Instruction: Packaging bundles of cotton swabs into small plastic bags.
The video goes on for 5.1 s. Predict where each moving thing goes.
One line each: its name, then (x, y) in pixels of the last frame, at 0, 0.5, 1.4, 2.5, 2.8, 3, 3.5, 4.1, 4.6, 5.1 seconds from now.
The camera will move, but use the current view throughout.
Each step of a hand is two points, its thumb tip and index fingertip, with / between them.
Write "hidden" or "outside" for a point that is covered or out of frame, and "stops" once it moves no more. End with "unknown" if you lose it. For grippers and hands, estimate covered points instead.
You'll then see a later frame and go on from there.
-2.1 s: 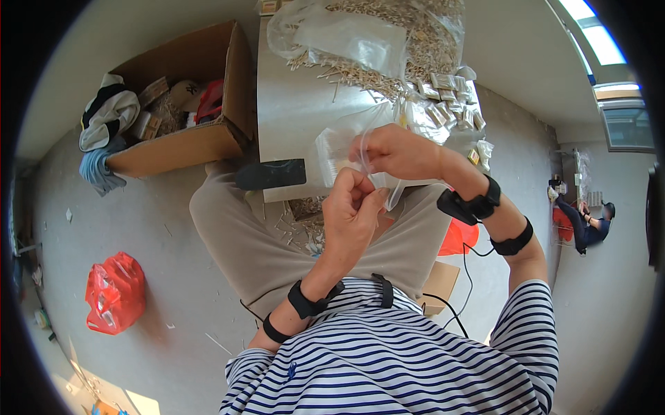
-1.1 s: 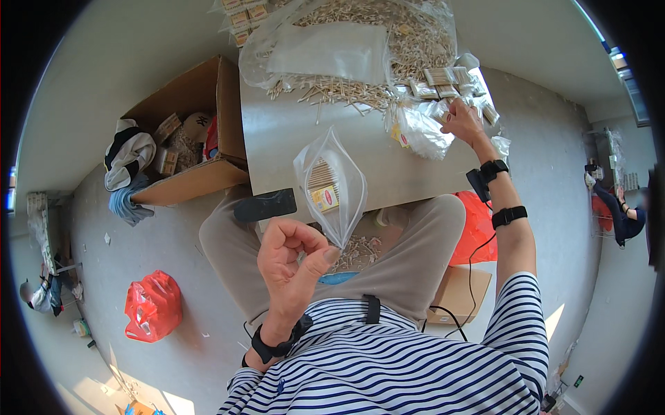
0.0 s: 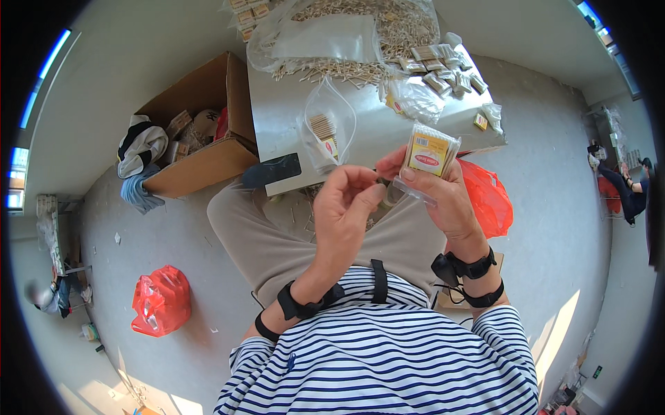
large clear zip bag: (326, 124) (326, 124) (326, 124) (326, 124) (326, 124) (326, 124) (326, 124) (326, 124) (315, 117) (302, 126)
cotton swab pack with yellow label: (428, 159) (408, 174) (401, 172) (400, 162) (404, 131) (390, 142) (385, 176) (362, 189) (338, 111) (332, 128)
left hand: (379, 187)/(381, 176) (387, 174)/(397, 160) (379, 176)/(387, 160) (339, 153)/(335, 144) (329, 151)/(313, 149) (344, 158)/(326, 131) (366, 168)/(368, 138) (349, 183)/(347, 158) (332, 147)/(317, 144) (324, 140)/(313, 138)
right hand: (405, 172)/(394, 156) (387, 203)/(378, 185) (381, 204)/(374, 191) (385, 178)/(372, 173) (406, 117)/(376, 137) (414, 113)/(360, 151) (407, 181)/(352, 206) (381, 200)/(365, 177) (343, 122)/(363, 118) (344, 136)/(343, 128)

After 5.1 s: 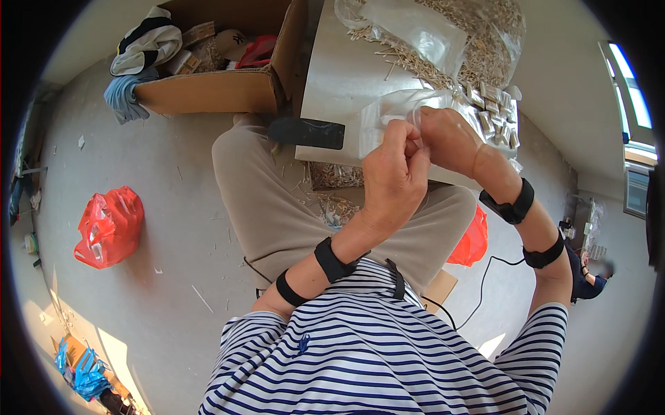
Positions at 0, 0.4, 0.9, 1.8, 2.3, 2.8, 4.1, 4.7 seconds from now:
large clear zip bag: (400, 117) (387, 124) (384, 131) (392, 133) (413, 138) (411, 138) (423, 134) (423, 134)
cotton swab pack with yellow label: (413, 130) (388, 130) (383, 135) (389, 141) (390, 141) (390, 139) (400, 143) (400, 143)
cotton swab pack with yellow label: hidden hidden hidden hidden hidden hidden (479, 119) (505, 148)
left hand: (420, 147)/(411, 138) (424, 149)/(417, 138) (432, 157)/(418, 149) (434, 175)/(423, 174) (386, 174)/(372, 168) (382, 163)/(370, 159) (388, 134)/(376, 138) (408, 138)/(395, 132)
right hand: (419, 142)/(422, 134) (414, 162)/(415, 154) (411, 163)/(407, 147) (405, 161)/(398, 150) (408, 150)/(397, 134) (401, 150)/(394, 139) (472, 129)/(481, 126) (514, 160)/(498, 138)

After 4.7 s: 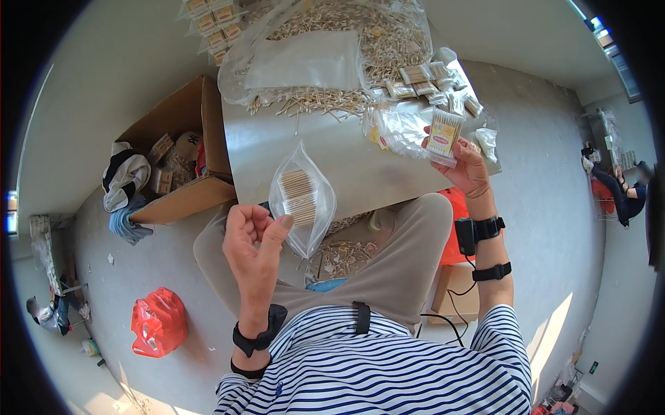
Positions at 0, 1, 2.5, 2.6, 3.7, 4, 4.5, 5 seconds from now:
large clear zip bag: (301, 199) (302, 206) (291, 210) (291, 210) (292, 204) (303, 199) stops
cotton swab pack with yellow label: (444, 136) (301, 187) (319, 199) (320, 199) hidden hidden hidden hidden
cotton swab pack with yellow label: hidden hidden hidden hidden hidden hidden (402, 90) (396, 123)
left hand: (281, 216)/(270, 216) (281, 202)/(274, 199) (336, 246)/(329, 242) (336, 246)/(329, 243) (326, 249)/(315, 252) (321, 254)/(314, 247) (310, 265)/(298, 241) (385, 248)/(373, 200)
right hand: (458, 145)/(434, 127) (326, 188)/(315, 181) (327, 179)/(322, 175) (327, 180)/(324, 177) (321, 192)/(318, 189) (398, 113)/(398, 106) (408, 97)/(403, 85) (404, 144)/(401, 113)

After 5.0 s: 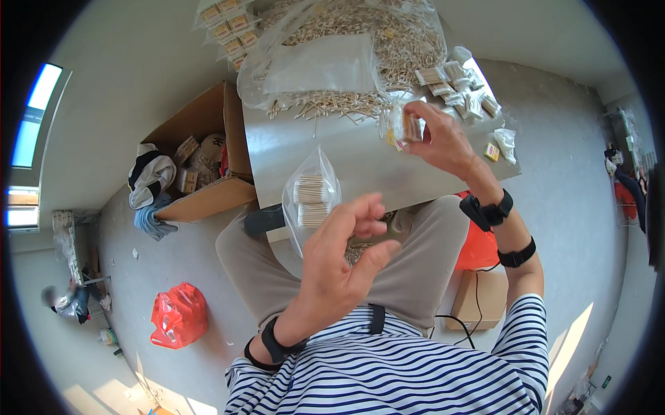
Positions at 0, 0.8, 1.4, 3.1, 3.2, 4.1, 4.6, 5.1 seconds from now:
large clear zip bag: (312, 197) (312, 197) (312, 197) (312, 197) (312, 197) (289, 200) (321, 206) (332, 196)
cotton swab pack with yellow label: (407, 123) (427, 231) (415, 232) (398, 220) (394, 215) (339, 203) (323, 199) (327, 198)
left hand: (387, 246)/(376, 199) (405, 234)/(411, 208) (395, 230)/(397, 210) (383, 246)/(372, 230) (360, 239)/(346, 224) (296, 216)/(292, 217) (322, 239)/(311, 234) (343, 245)/(328, 228)
right hand: (416, 145)/(411, 114) (444, 239)/(434, 214) (432, 243)/(426, 216) (401, 243)/(405, 200) (395, 241)/(399, 196) (330, 208)/(326, 200) (337, 208)/(344, 196) (336, 207)/(340, 190)

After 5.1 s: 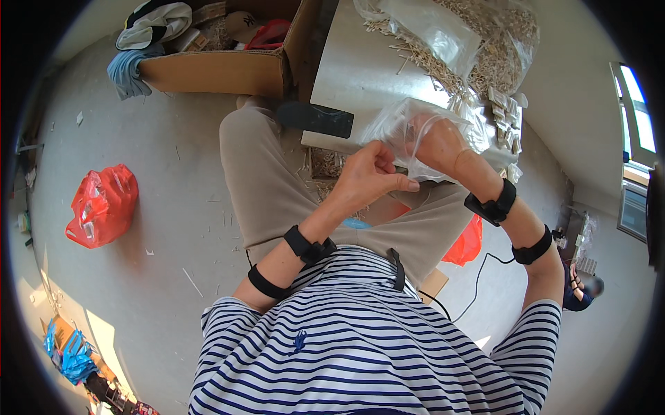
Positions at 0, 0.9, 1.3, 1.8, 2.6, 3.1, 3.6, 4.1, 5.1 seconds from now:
large clear zip bag: (410, 135) (410, 140) (428, 138) (422, 137) (436, 137) (463, 139) stops
cotton swab pack with yellow label: hidden hidden hidden (500, 138) (513, 171) (479, 193) (485, 185) (479, 196) (467, 195)
left hand: (409, 184)/(391, 161) (432, 181)/(426, 184) (417, 175)/(418, 173) (403, 182)/(398, 183) (416, 172)/(412, 175) (434, 169)/(429, 149) (469, 198)/(460, 180) (462, 192)/(481, 185) (453, 191)/(472, 185)
right hand: (408, 146)/(415, 133) (405, 147)/(405, 140) (469, 143)/(472, 137) (497, 135)/(506, 144) (528, 186)/(504, 155) (510, 183)/(471, 183) (489, 197)/(474, 157) (458, 213)/(452, 181) (438, 220)/(437, 199)

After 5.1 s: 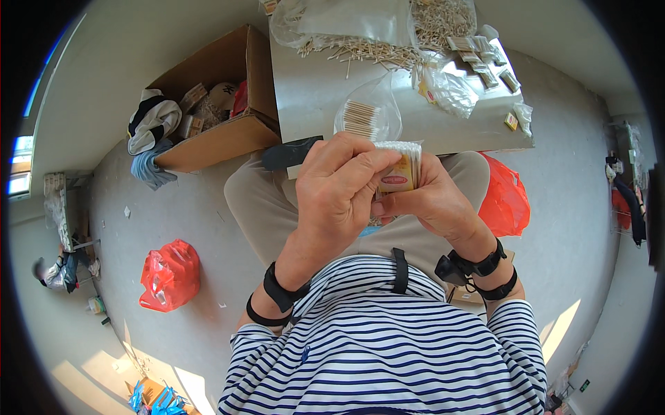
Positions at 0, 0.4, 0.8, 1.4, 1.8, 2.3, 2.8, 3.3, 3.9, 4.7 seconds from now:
large clear zip bag: (368, 112) (368, 112) (368, 112) (368, 112) (368, 112) (368, 112) (368, 112) (346, 125) (361, 116) (366, 119)
cotton swab pack with yellow label: (398, 167) (395, 168) (394, 164) (393, 163) (391, 165) (377, 195) (397, 174) (364, 117) hidden hidden
left hand: (378, 170)/(390, 154) (378, 174)/(388, 159) (373, 170)/(379, 160) (361, 166)/(370, 154) (359, 167)/(366, 157) (368, 192)/(368, 173) (343, 168)/(337, 146) (354, 145)/(350, 146) (344, 132)/(341, 118) (355, 132)/(361, 117)
right hand: (375, 205)/(369, 185) (373, 205)/(366, 185) (378, 194)/(364, 174) (378, 193)/(364, 172) (378, 197)/(366, 180) (402, 206)/(359, 190) (403, 169)/(391, 160) (369, 124)/(379, 111) (402, 111)/(418, 113) (366, 137)/(370, 148)

